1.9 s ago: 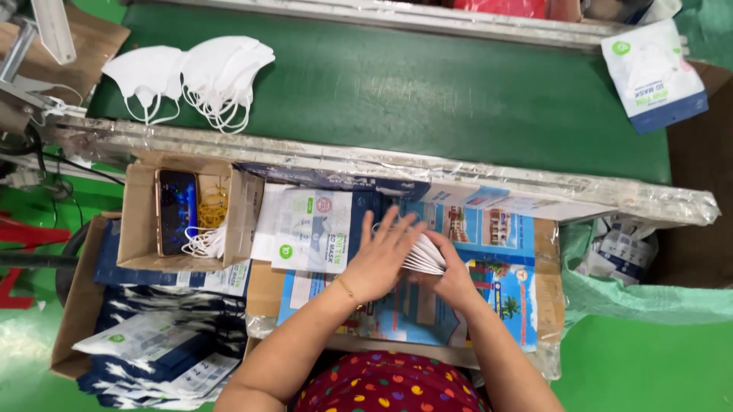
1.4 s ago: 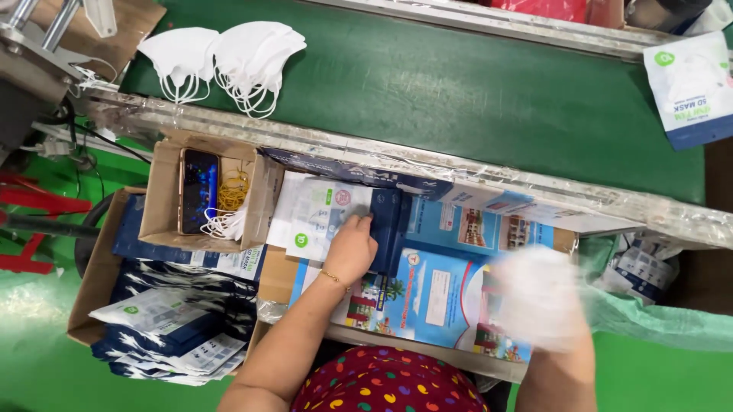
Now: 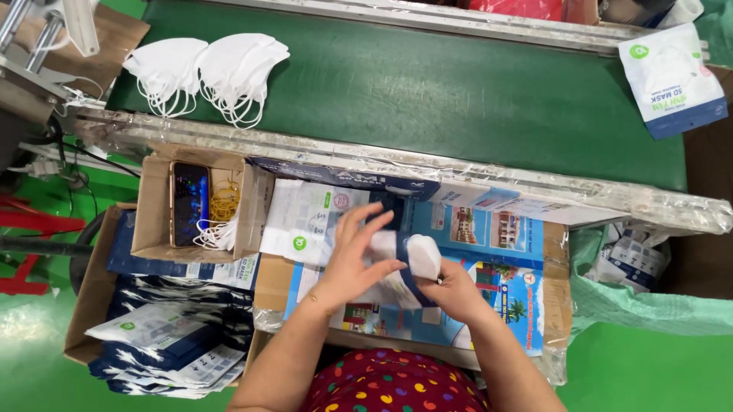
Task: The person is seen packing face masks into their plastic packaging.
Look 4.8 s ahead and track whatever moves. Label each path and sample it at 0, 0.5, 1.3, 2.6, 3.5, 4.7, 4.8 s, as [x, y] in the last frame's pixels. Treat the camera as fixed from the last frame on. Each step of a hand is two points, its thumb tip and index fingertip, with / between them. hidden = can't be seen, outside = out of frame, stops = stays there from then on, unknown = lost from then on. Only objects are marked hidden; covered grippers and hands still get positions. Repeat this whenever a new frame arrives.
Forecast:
stack of white face masks: [240, 71] [240, 71] [240, 71] [453, 216] [455, 256] [430, 299] [421, 306]
white and navy mask pouch: [384, 269] [392, 301] [400, 290] [663, 81] hidden hidden hidden
white and navy mask pouch: [317, 223] [317, 223] [317, 223] [317, 223] [317, 223] [339, 220] [353, 219]
left hand: [400, 259]/[393, 228] [407, 282]/[403, 264] [398, 268]/[393, 265] [414, 238]/[426, 225] [421, 263]/[438, 220] [369, 222]/[363, 219] [380, 231]/[375, 229]
right hand: [416, 280]/[412, 271] [416, 299]/[404, 286] [438, 288]/[443, 287] [513, 246]/[460, 210] [440, 262]/[445, 243] [436, 299]/[434, 281] [419, 303]/[415, 285]

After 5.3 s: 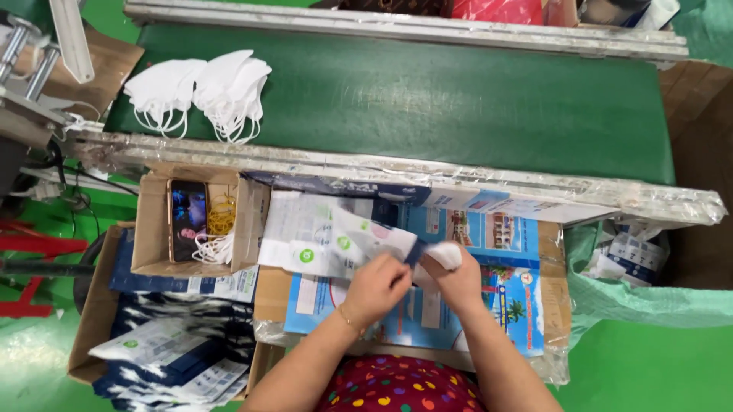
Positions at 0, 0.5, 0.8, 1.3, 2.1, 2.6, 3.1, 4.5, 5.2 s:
stack of white face masks: [233, 89] [233, 89] [233, 89] [233, 89] [233, 89] [233, 89] [253, 74] [498, 344] [487, 322]
white and navy mask pouch: [373, 244] [398, 302] [400, 297] [407, 298] [403, 290] [608, 131] hidden hidden hidden
white and navy mask pouch: [314, 232] [314, 232] [314, 232] [314, 232] [314, 232] [314, 232] [314, 232] [346, 229] [336, 230]
left hand: [409, 275]/[403, 273] [412, 290]/[413, 287] [405, 269]/[398, 254] [406, 284]/[410, 277] [398, 271]/[394, 268] [295, 150]/[265, 117] [252, 101]/[254, 84] [381, 248]/[373, 226] [368, 233]/[364, 232]
right hand: [423, 260]/[432, 252] [426, 320]/[421, 305] [433, 285]/[431, 277] [421, 295]/[418, 260] [419, 283]/[424, 280] [474, 243]/[472, 241] [451, 248]/[453, 244] [492, 317]/[476, 303] [475, 311]/[459, 304]

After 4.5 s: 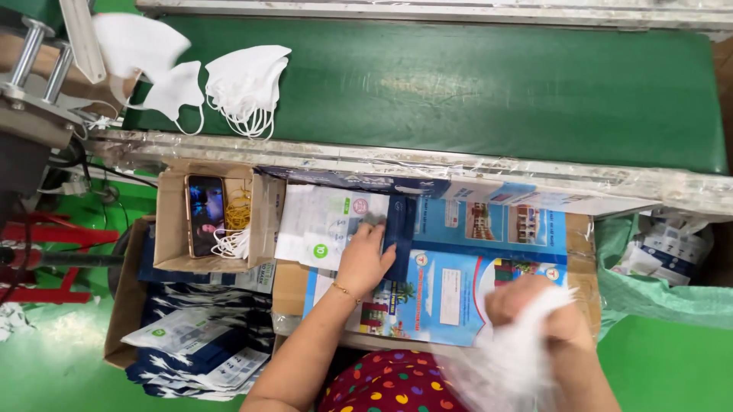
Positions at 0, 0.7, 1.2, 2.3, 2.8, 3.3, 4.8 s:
stack of white face masks: [513, 349] [500, 326] [393, 290] hidden hidden hidden hidden
stack of white face masks: [246, 84] [246, 84] [246, 84] [246, 84] [246, 84] [246, 84] [445, 266]
white and navy mask pouch: [353, 229] [345, 228] [328, 254] [372, 320] [381, 307] [374, 313] [641, 113]
left hand: [393, 244]/[385, 222] [380, 229]/[375, 227] [392, 262]/[386, 260] [404, 304]/[395, 290] [399, 295]/[396, 288] [390, 279]/[390, 276] [426, 277]/[438, 226]
right hand: [508, 319]/[491, 304] [489, 312]/[472, 305] [409, 279]/[420, 251] [418, 321]/[408, 308] [412, 294]/[410, 287] [432, 293]/[436, 291] [433, 286]/[466, 235]

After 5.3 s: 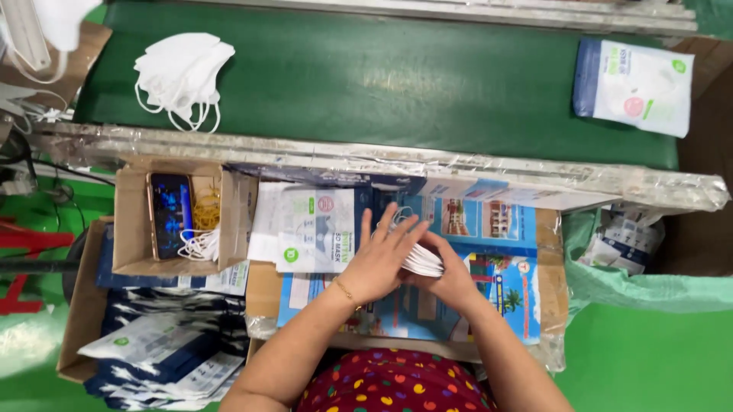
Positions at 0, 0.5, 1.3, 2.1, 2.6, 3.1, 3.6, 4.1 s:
stack of white face masks: [421, 259] [534, 320] [381, 273] [399, 304] hidden hidden hidden hidden
stack of white face masks: [183, 72] [183, 72] [183, 72] [183, 72] [183, 72] [183, 72] [183, 72] [271, 73]
white and navy mask pouch: [323, 230] [322, 232] [340, 229] [372, 308] [378, 291] [381, 286] [617, 71] [617, 71]
left hand: [403, 275]/[424, 224] [359, 239]/[356, 220] [380, 251]/[373, 249] [399, 299]/[393, 281] [386, 280]/[382, 272] [381, 274]/[377, 270] [276, 133]/[237, 93] [280, 110]/[283, 112]
right hand: [406, 278]/[421, 231] [470, 281]/[460, 271] [394, 269]/[400, 252] [409, 312]/[396, 302] [412, 293]/[403, 277] [412, 278]/[411, 275] [465, 232]/[466, 221] [438, 244]/[440, 236]

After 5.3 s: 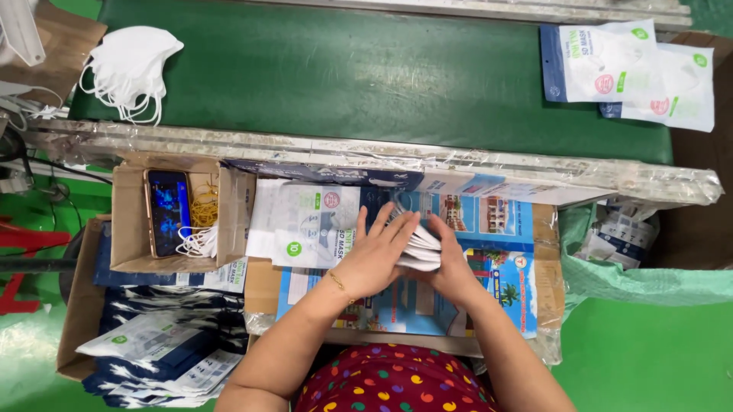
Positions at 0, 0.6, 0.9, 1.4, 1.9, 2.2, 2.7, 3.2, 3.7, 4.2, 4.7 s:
stack of white face masks: [419, 244] [439, 266] [469, 234] [410, 346] [417, 243] [406, 241] [398, 255] [407, 254] [406, 246] hidden hidden
white and navy mask pouch: [324, 227] [313, 226] [317, 231] [319, 225] [357, 226] [342, 244] [361, 269] [343, 257] [370, 293] [378, 279] [387, 288]
left hand: [401, 270]/[416, 215] [363, 229]/[365, 209] [370, 242]/[359, 224] [362, 222]/[352, 227] [391, 257]/[387, 254] [388, 258]/[379, 260] [364, 244]/[354, 215] [400, 283]/[391, 224] [374, 240]/[369, 238] [383, 262]/[378, 252] [383, 264]/[384, 260]
right hand: [412, 271]/[430, 222] [456, 277]/[449, 263] [473, 252]/[472, 239] [430, 299]/[423, 291] [417, 237]/[423, 232] [404, 264]/[401, 245] [398, 272]/[395, 262] [403, 279]/[394, 263] [417, 277]/[409, 258] [405, 280]/[406, 262] [402, 272]/[405, 264]

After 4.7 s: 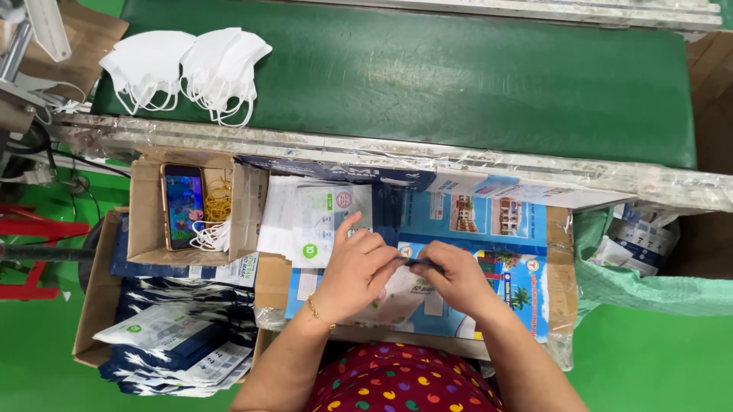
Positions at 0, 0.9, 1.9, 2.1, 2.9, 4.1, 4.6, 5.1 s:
stack of white face masks: [225, 69] [225, 69] [446, 246] [451, 250] [450, 253] [413, 266] [436, 259] [441, 283]
white and navy mask pouch: [401, 288] [723, 92] [723, 92] [723, 92] hidden hidden hidden hidden
white and navy mask pouch: [333, 221] [333, 221] [333, 221] [333, 221] [333, 221] [289, 235] [310, 259] [352, 311]
left hand: [395, 264]/[397, 260] [290, 123]/[258, 85] [430, 270]/[431, 201] [430, 268]/[438, 222] [431, 260]/[448, 225] [360, 218]/[350, 223] [405, 258]/[399, 255] [425, 263]/[418, 222]
right hand: [414, 272]/[417, 265] [449, 240]/[452, 235] [437, 264]/[470, 219] [442, 266]/[458, 231] [429, 279]/[453, 234] [448, 277]/[438, 264] [447, 244]/[458, 236] [450, 282]/[446, 277]

